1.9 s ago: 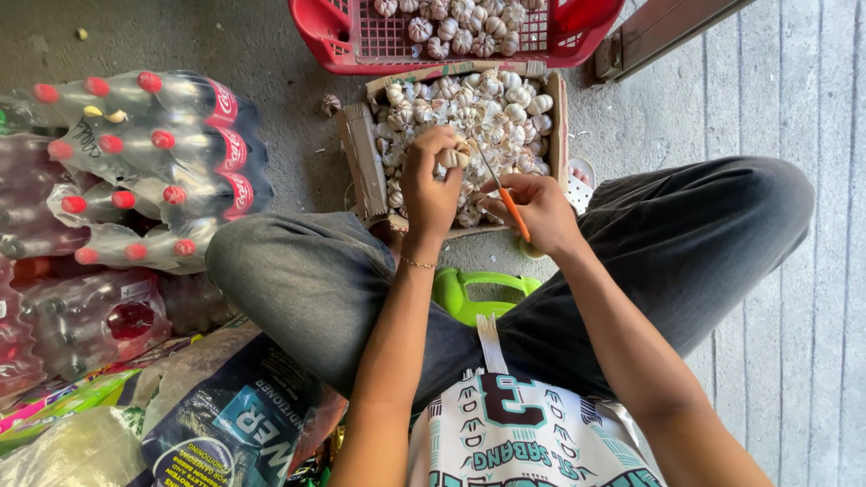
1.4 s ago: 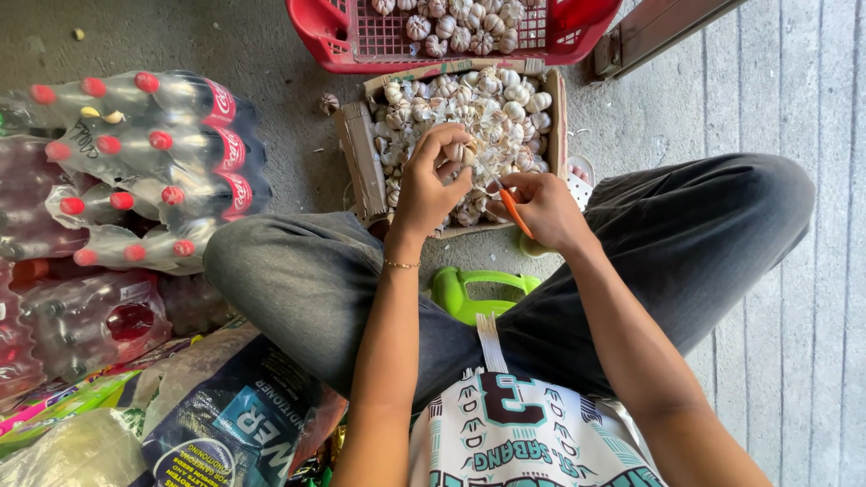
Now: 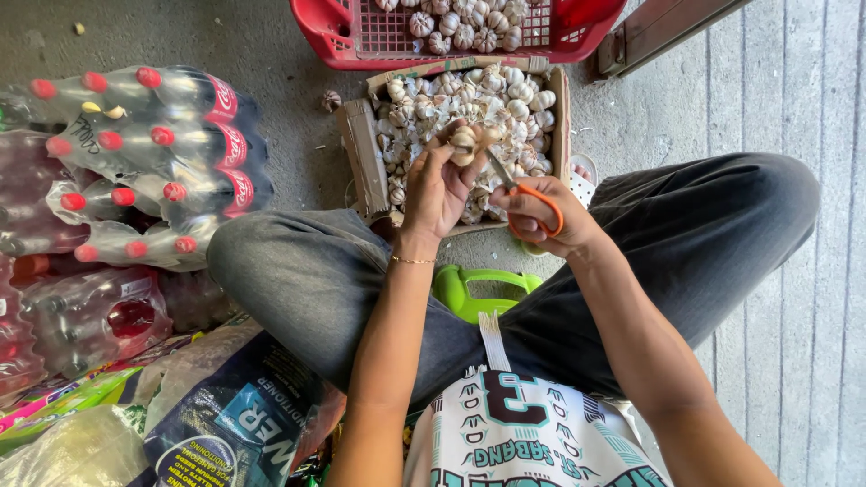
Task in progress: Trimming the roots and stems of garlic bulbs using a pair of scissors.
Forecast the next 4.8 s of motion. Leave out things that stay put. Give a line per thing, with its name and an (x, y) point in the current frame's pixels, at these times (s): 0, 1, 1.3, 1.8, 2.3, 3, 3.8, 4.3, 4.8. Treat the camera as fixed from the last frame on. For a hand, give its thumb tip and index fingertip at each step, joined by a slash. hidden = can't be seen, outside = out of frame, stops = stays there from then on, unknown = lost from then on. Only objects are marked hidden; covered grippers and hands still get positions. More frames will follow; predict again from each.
orange-handled scissors: (514, 187) (501, 199) (503, 194) (507, 183) (510, 182) (537, 158) (539, 162) (516, 172) (488, 202)
garlic bulb: (464, 145) (467, 153) (468, 150) (465, 142) (472, 152) (458, 66) hidden hidden hidden
garlic bulb: hidden hidden hidden hidden hidden hidden hidden (485, 161) (463, 181)
left hand: (451, 144)/(462, 123) (459, 160)/(463, 135) (459, 156)/(463, 131) (454, 147)/(452, 129) (459, 150)/(465, 139) (403, 108)/(419, 87) (501, 187)/(509, 173) (491, 169)/(491, 150) (459, 160)/(467, 169)
right hand: (507, 202)/(496, 201) (489, 212)/(496, 200) (493, 208)/(488, 208) (498, 186)/(510, 159) (491, 190)/(496, 175) (518, 160)/(528, 143) (522, 156)/(531, 143) (508, 173)/(517, 151) (489, 206)/(491, 195)

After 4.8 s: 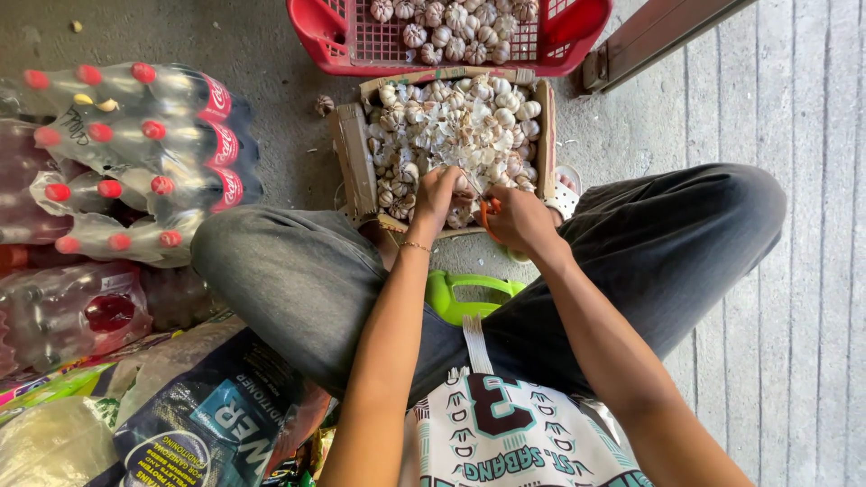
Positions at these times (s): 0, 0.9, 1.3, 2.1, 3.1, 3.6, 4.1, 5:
orange-handled scissors: (484, 208) (479, 193) (478, 194) (480, 196) (476, 195) (479, 198) (477, 200) (487, 187)
garlic bulb: (460, 188) (444, 159) (448, 162) (451, 163) (449, 166) (454, 171) (455, 172) (448, 153)
left hand: (456, 168)/(464, 177) (428, 146)/(445, 137) (433, 148)/(450, 141) (429, 150)/(456, 141) (433, 149)/(450, 144) (441, 150)/(457, 154) (441, 147)/(464, 149) (439, 142)/(455, 129)
right hand: (485, 212)/(487, 202) (482, 200)/(481, 185) (478, 199)/(477, 186) (475, 197)/(471, 201) (476, 200)/(477, 186) (467, 207)/(465, 207) (475, 200)/(477, 197) (477, 199)/(471, 198)

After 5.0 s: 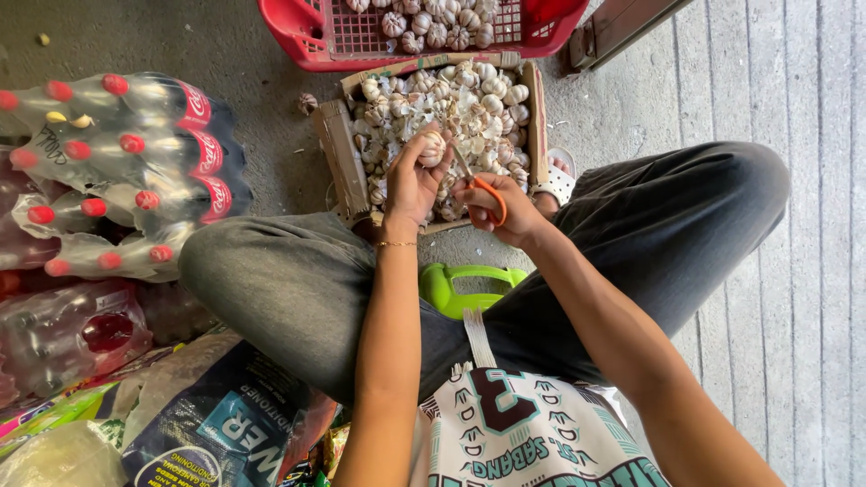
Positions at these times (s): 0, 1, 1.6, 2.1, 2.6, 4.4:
garlic bulb: (430, 149) (432, 136) (434, 136) (428, 135) (437, 129) (429, 117)
left hand: (420, 138)/(436, 124) (425, 141)/(424, 118) (425, 143)/(424, 121) (431, 146)/(421, 122) (433, 140)/(426, 116) (419, 106)/(421, 104)
right hand: (462, 194)/(457, 193) (474, 179)/(476, 156) (467, 180)/(470, 161) (465, 184)/(467, 166) (462, 181)/(456, 178) unknown

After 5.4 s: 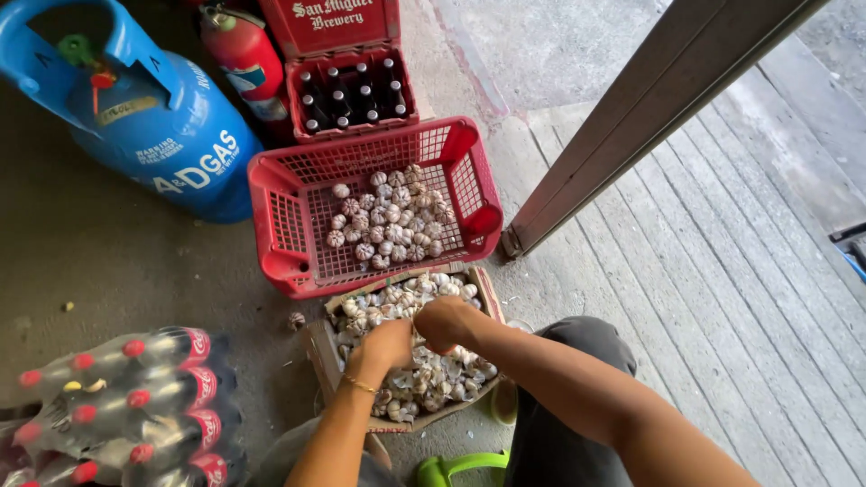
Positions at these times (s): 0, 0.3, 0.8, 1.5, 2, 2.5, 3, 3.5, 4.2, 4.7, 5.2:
orange-handled scissors: hidden (418, 314) (435, 313) (432, 302) (434, 307) (434, 316) (420, 318) (427, 327) (420, 319) (419, 320) (435, 315)
garlic bulb: (375, 316) (376, 318) (391, 296) (383, 295) (378, 299) (378, 310) (376, 309) (379, 322) (358, 300) (365, 306) (384, 299)
left hand: (402, 358)/(403, 341) (387, 333)/(380, 305) (401, 314)/(397, 280) (407, 313)/(400, 282) (398, 313)/(392, 276) (393, 325)/(400, 293) (385, 323)/(390, 301) (391, 328)/(396, 315) (364, 295)/(361, 282) (379, 318)/(379, 288) (398, 317)/(400, 286)
right hand: (443, 343)/(441, 341) (429, 317)/(434, 316) (438, 324)/(434, 315) (435, 311)/(428, 293) (434, 315)/(425, 294) (435, 321)/(426, 308) (428, 330)/(421, 319) (431, 339)/(425, 329) (420, 331)/(419, 318) (421, 331)/(416, 314) (436, 324)/(424, 302)

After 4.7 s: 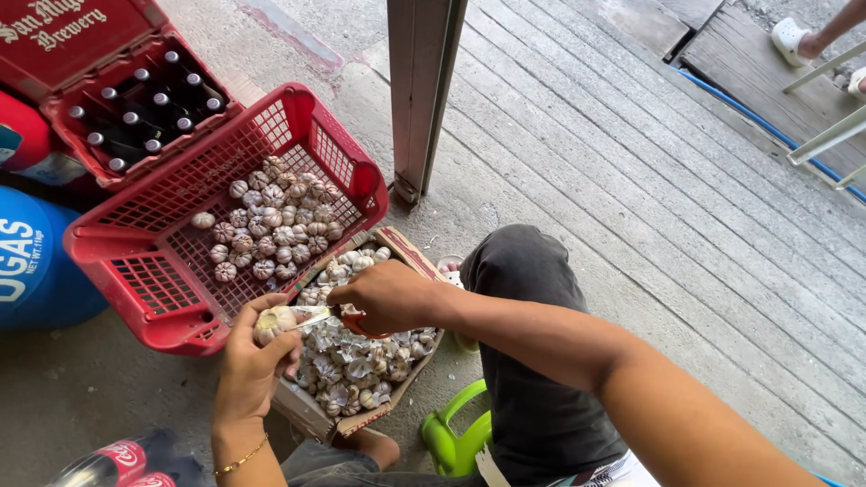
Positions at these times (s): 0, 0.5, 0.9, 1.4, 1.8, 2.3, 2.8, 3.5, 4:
orange-handled scissors: (340, 313) (354, 300) (356, 299) (355, 298) (351, 302) (355, 299) (357, 299) stops
garlic bulb: (276, 326) (291, 310) (296, 312) (305, 313) (298, 309) (303, 309) (304, 314) (300, 329) (306, 315)
left hand: (296, 332)/(284, 300) (315, 321)/(303, 288) (315, 326)/(311, 291) (318, 330)/(308, 280) (317, 323)/(305, 292) (317, 325)/(310, 295) (317, 331)/(317, 292) (313, 351)/(322, 298) (333, 329)/(325, 305)
right hand: (347, 323)/(334, 308) (359, 308)/(338, 292) (364, 306)/(339, 293) (367, 303)/(337, 292) (362, 305)/(333, 296) (365, 302)/(341, 294) (365, 309)/(348, 300) (368, 314)/(352, 303) (368, 311)/(354, 305)

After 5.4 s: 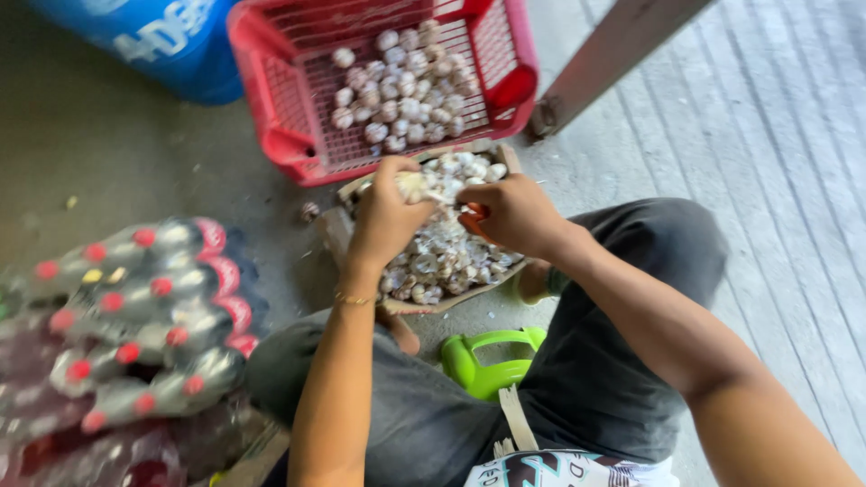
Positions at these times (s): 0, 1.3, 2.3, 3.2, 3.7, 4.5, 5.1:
orange-handled scissors: (468, 212) (465, 208) (459, 209) (450, 205) (477, 220) (485, 216) (489, 221)
garlic bulb: (411, 188) (394, 184) (394, 194) (387, 193) (386, 192) hidden hidden
left hand: (431, 200)/(413, 172) (371, 157)/(404, 152) (370, 152)/(404, 177) (351, 137)/(398, 182) (365, 153)/(394, 179) (381, 232)/(373, 226) (356, 225)/(344, 210)
right hand: (466, 215)/(458, 201) (458, 216)/(453, 195) (462, 214)/(451, 201) (459, 212)/(452, 206) (488, 225)/(493, 224) (491, 227)/(483, 218) (500, 235)/(495, 225)

